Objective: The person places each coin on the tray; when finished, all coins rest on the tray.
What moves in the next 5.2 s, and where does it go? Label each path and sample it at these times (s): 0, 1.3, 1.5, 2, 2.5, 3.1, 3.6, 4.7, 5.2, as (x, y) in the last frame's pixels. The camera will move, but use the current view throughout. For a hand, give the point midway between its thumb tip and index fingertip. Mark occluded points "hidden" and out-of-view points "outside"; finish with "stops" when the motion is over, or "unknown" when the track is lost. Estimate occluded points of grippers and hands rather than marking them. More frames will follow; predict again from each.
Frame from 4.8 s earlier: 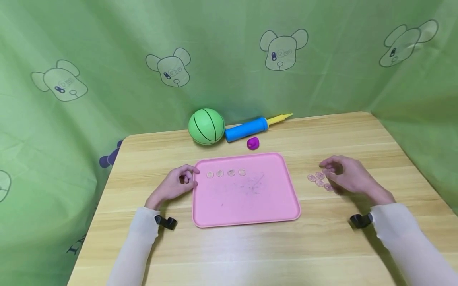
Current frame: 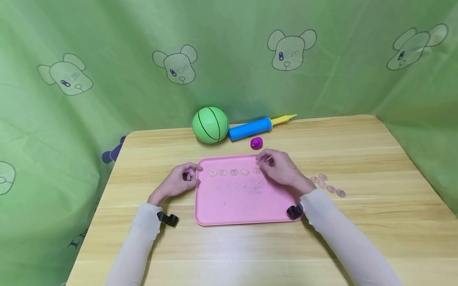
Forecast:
small coin: (323, 177) (323, 177) (323, 177) (323, 177) (323, 172) (324, 170) (311, 167) (267, 166) (249, 170)
right hand: (269, 162) (321, 167) (326, 171) (330, 171) (330, 169) (328, 169) (319, 165) (277, 165) (260, 169)

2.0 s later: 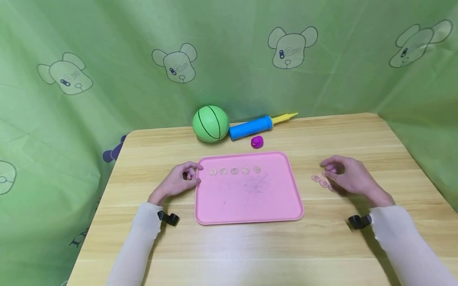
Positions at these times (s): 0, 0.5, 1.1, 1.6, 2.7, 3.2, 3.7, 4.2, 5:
small coin: (324, 175) (324, 171) (325, 169) (312, 166) (268, 166) (250, 170) (229, 176) (215, 181) (215, 184)
right hand: (331, 170) (331, 168) (330, 169) (320, 164) (278, 164) (260, 168) (239, 175) (225, 179) (226, 177)

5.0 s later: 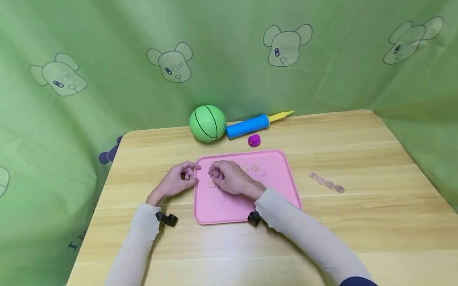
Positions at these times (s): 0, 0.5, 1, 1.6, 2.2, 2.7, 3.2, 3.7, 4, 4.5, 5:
small coin: (313, 176) (313, 176) (313, 176) (313, 176) (313, 176) (313, 176) (312, 175) (312, 174) (311, 172) (296, 164) (269, 163)
right hand: (223, 176) (241, 172) (266, 165) (294, 163) (315, 166) (319, 172) (318, 172) (318, 171) (317, 170) (306, 164) (280, 162)

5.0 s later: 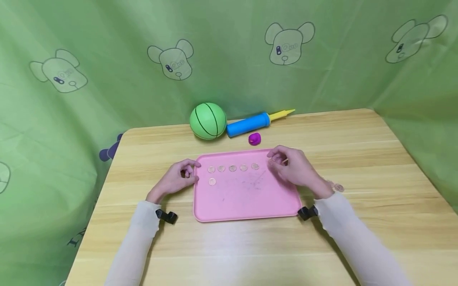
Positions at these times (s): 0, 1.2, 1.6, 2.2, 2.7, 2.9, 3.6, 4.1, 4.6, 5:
small coin: (270, 162) (226, 175) (220, 178) stops
right hand: (280, 161) (236, 175) (231, 177) (231, 175) (245, 168) (258, 165) (295, 162) (319, 162) (328, 174) (326, 175)

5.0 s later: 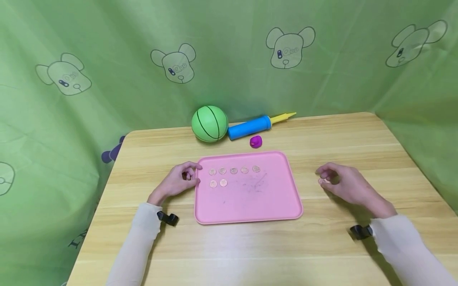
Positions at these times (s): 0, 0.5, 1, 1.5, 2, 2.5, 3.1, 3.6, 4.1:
small coin: (322, 181) (321, 178) (304, 171) (273, 174) (250, 175) (235, 178) stops
right hand: (327, 178) (325, 177) (313, 170) (285, 174) (261, 175) (246, 178) (244, 174) (253, 168) (270, 168)

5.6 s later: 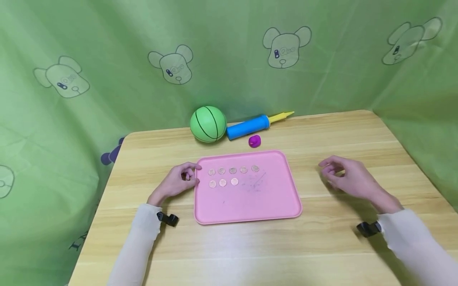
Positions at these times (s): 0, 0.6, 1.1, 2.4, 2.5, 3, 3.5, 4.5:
small coin: (329, 185) (329, 185) (330, 184) (293, 172) (289, 172) (261, 174) (246, 178) (247, 179)
right hand: (331, 172) (336, 182) (332, 181) (302, 170) (298, 169) (271, 170) (255, 174) (258, 171)

